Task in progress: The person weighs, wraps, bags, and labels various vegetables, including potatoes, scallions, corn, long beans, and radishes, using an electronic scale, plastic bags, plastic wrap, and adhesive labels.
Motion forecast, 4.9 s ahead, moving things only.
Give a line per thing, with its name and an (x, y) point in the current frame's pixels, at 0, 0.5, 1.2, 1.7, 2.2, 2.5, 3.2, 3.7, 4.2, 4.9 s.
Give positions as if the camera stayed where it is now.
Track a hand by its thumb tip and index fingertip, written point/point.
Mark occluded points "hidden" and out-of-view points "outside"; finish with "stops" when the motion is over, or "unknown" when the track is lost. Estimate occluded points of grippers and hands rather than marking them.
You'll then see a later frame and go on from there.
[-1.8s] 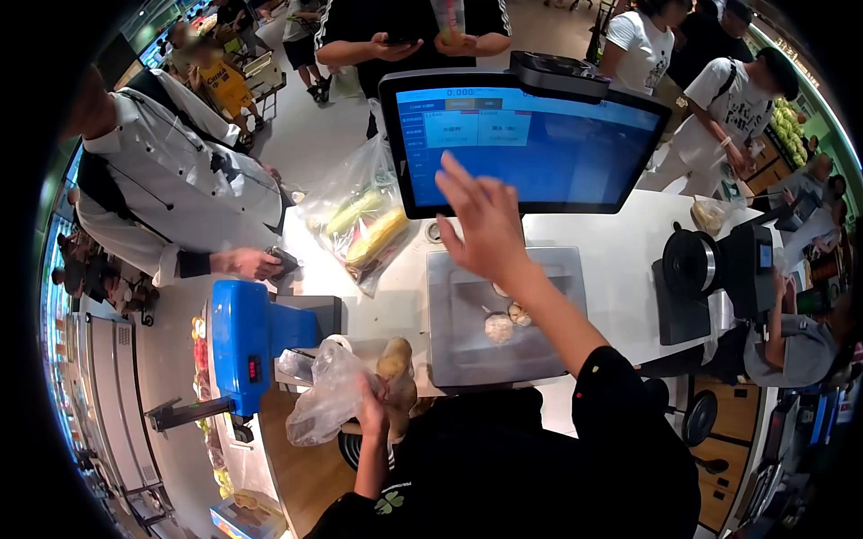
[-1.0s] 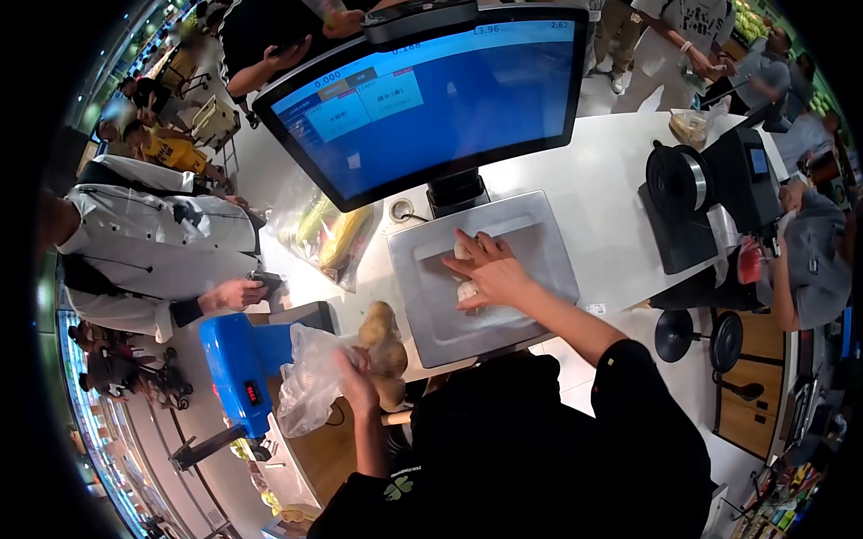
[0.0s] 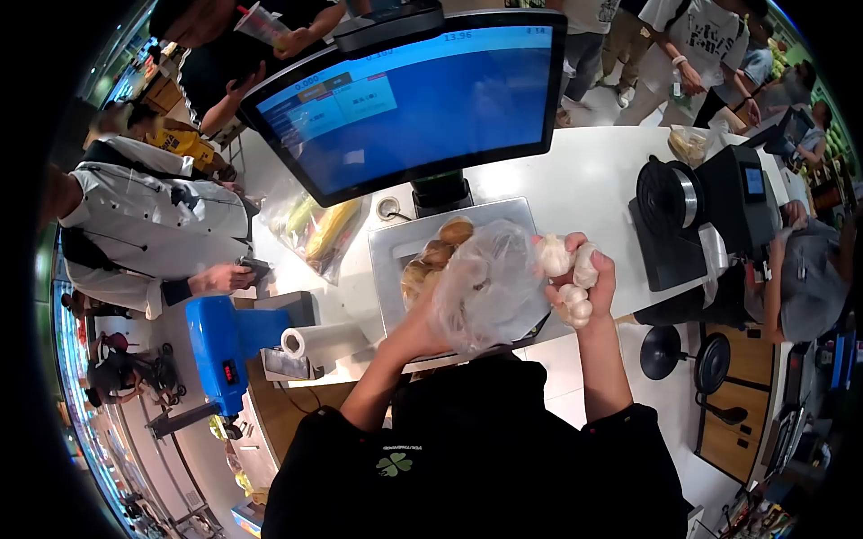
three garlic bulbs: (569, 279) (523, 296) hidden hidden hidden hidden hidden hidden hidden hidden
clear bag of potatoes: (456, 272) (455, 270) (437, 289) (416, 275) (426, 268) (430, 267) (427, 273) (417, 272) (424, 274) (421, 307)
white price label: hidden hidden hidden hidden hidden (550, 329) (487, 294) (446, 277) (446, 284) hidden
left hand: (484, 327)/(479, 262) (443, 282)/(449, 271) (353, 240)/(376, 217) (373, 311)/(361, 262) (430, 252)/(422, 244) (401, 245)/(416, 230) (369, 253)/(392, 235) (365, 251)/(388, 238) (364, 253)/(389, 240) (441, 290)/(449, 274)
right hand: (597, 245)/(568, 243) (493, 310)/(485, 280) (434, 298)/(424, 272) (470, 262)/(466, 247) (526, 333)/(522, 328) (549, 327)/(551, 321) (487, 295)/(487, 290) (439, 280)/(450, 270) (434, 296)/(460, 240) (427, 311)/(404, 267)

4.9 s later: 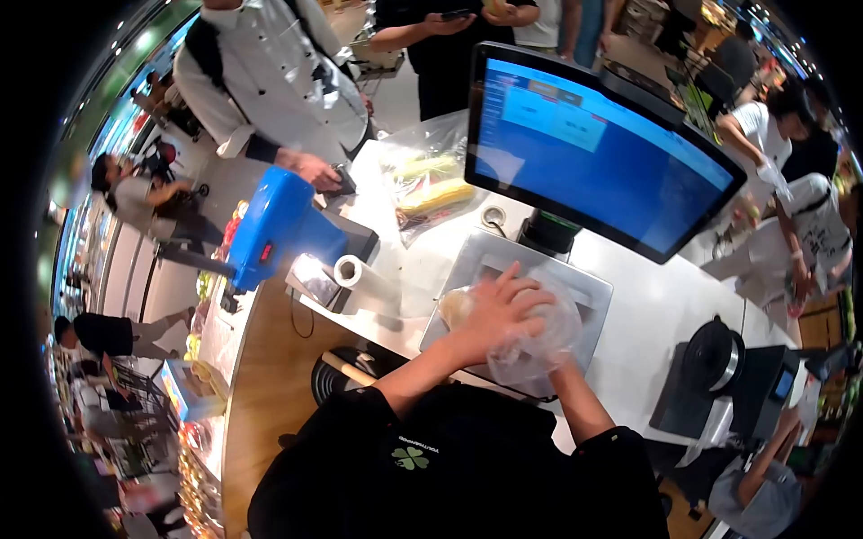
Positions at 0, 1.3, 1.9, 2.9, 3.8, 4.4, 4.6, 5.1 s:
clear bag of potatoes: (499, 323) (320, 385) (174, 338) (202, 327) (167, 174) (146, 111) stops
left hand: (529, 321)/(546, 313) (351, 382)/(332, 355) (243, 307)/(224, 293) (265, 335)/(258, 319) (278, 348)/(285, 339) (299, 311)/(305, 308) (322, 267)/(321, 255) (362, 266)/(358, 257)
right hand: (496, 329)/(503, 281) (347, 396)/(354, 377) (230, 301)/(235, 304) (242, 334)/(236, 325) (287, 64)/(294, 84) (317, 154)/(316, 152) (413, 249)/(412, 246) (447, 177)/(456, 180)

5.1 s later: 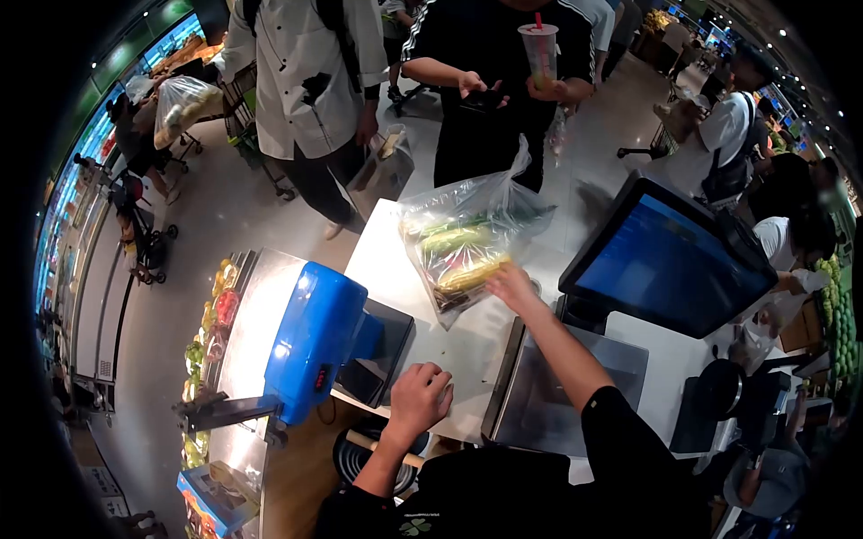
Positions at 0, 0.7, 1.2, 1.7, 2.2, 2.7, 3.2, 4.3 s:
clear bag of corn and vegetables: (465, 245) (464, 265) (458, 266) (455, 272) (473, 328) (488, 350) (490, 357) (473, 344)
bunch of scallions: (506, 220) (506, 220) (506, 220) (446, 277) (479, 345) (528, 383) (507, 460) (465, 396)
left hand: (448, 384)/(446, 376) (448, 385)/(446, 374) (448, 384)/(446, 373) (424, 375)/(424, 368) (491, 396)/(492, 378) (498, 407)/(493, 404) (471, 402)/(465, 401) (448, 436)/(444, 436)
right hand: (498, 258)/(500, 257) (482, 286)/(490, 288) (513, 232)/(518, 238) (498, 236)/(489, 238) (506, 369)/(507, 355) (540, 422)/(545, 430) (500, 399)/(494, 385) (474, 345)/(464, 333)

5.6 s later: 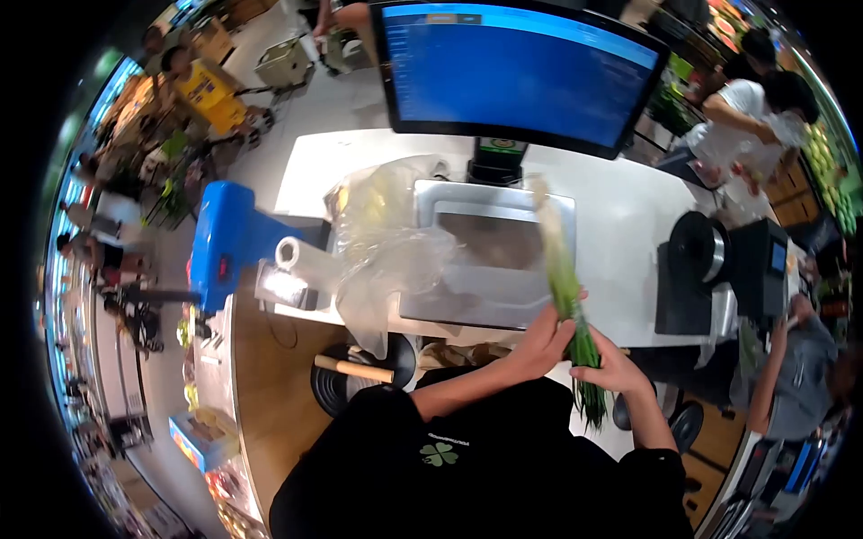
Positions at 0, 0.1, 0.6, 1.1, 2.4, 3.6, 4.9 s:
bunch of scallions: (569, 303) (577, 300) (520, 252) (504, 259) (486, 239) (510, 265) (510, 265)
roll of clear plastic bags: (307, 263) (307, 263) (307, 263) (307, 263) (307, 263) (282, 275) (585, 449)
left hand: (569, 320)/(576, 289) (572, 297)/(578, 273) (459, 271)/(461, 267) (416, 308)/(409, 325) (386, 280)/(351, 239) (270, 283)/(249, 258) (498, 468)/(497, 459)
right hand: (568, 371)/(562, 327) (574, 359)/(562, 313) (516, 272)/(520, 237) (537, 249)/(541, 223) (495, 242)/(497, 226) (422, 327)/(420, 310) (603, 471)/(575, 432)

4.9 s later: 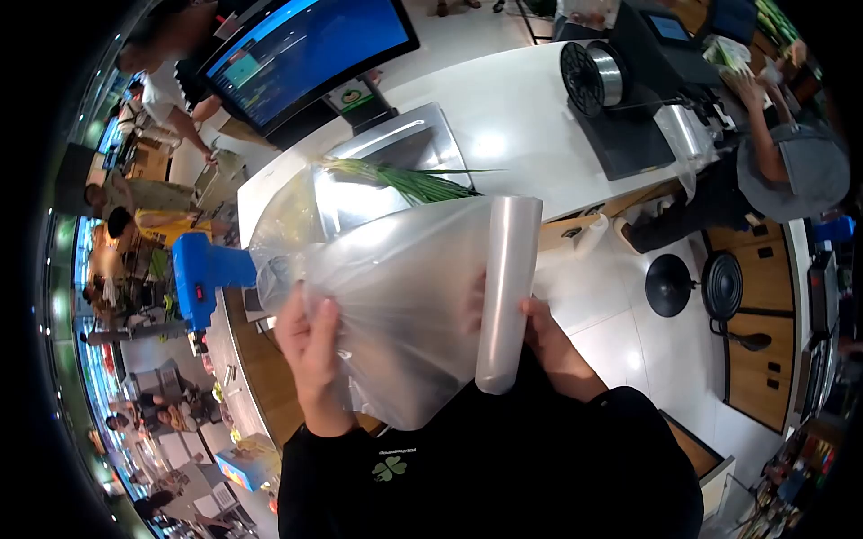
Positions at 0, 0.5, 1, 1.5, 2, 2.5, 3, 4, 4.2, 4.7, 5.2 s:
bunch of scallions: (398, 181) (398, 181) (398, 181) (398, 181) (398, 181) (398, 181) (404, 180) (392, 166) (396, 162) (395, 170) (402, 164)
roll of clear plastic bags: (507, 294) (519, 295) (564, 293) (611, 175) (519, 134) (522, 127) stops
thin clear plastic bag: (391, 310) (363, 332) (397, 304) (334, 290) (322, 194) (340, 183) (354, 204) (362, 192) (357, 185) (366, 180) (365, 166)
left hand: (320, 297)/(324, 292) (264, 330)/(237, 302) (438, 306)/(421, 315) (288, 251)/(305, 265) (308, 153)/(306, 159) (321, 153)/(304, 132) (339, 179)/(350, 150) (343, 168)/(344, 154) (350, 170)/(349, 157) stops
right hand: (526, 305)/(473, 274) (518, 295)/(496, 277) (554, 331)/(538, 272) (590, 175)/(623, 155) (514, 134)/(539, 121) (541, 154)/(571, 136) (364, 173)/(366, 154) (375, 175)/(377, 161) (370, 168)/(369, 149) (376, 170)/(377, 160) (378, 166)/(379, 156)

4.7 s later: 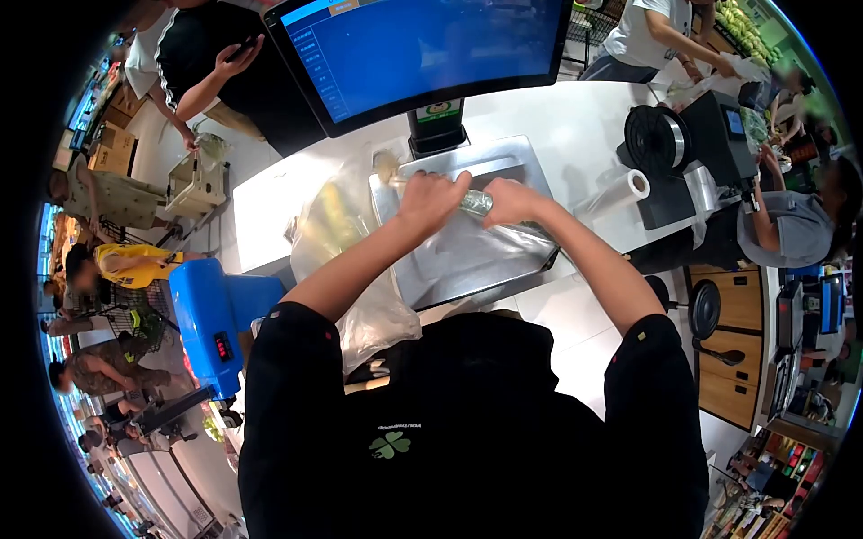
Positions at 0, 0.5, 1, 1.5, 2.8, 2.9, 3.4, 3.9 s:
bunch of scallions: (485, 206) (494, 202) (487, 199) (497, 210) (544, 190) (547, 195) (533, 184) (520, 189)
thin clear plastic bag: (475, 222) (475, 205) (471, 199) (480, 210) (570, 206) (574, 210) (556, 200) (537, 189)
white price label: hidden hidden hidden hidden (608, 263) (593, 255) (553, 248) (528, 238)
left hand: (446, 204)/(453, 186) (447, 207)/(454, 188) (451, 207)/(454, 184) (447, 211)/(453, 197) (566, 271)/(539, 258) (571, 273)/(546, 256) (557, 271)/(524, 266) (537, 268)/(524, 248)
right hand: (490, 213)/(488, 200) (496, 210)/(494, 197) (493, 206)/(495, 195) (501, 220)/(499, 206) (607, 264)/(616, 255) (592, 258)/(601, 249) (548, 254)/(569, 240) (529, 223)/(565, 177)

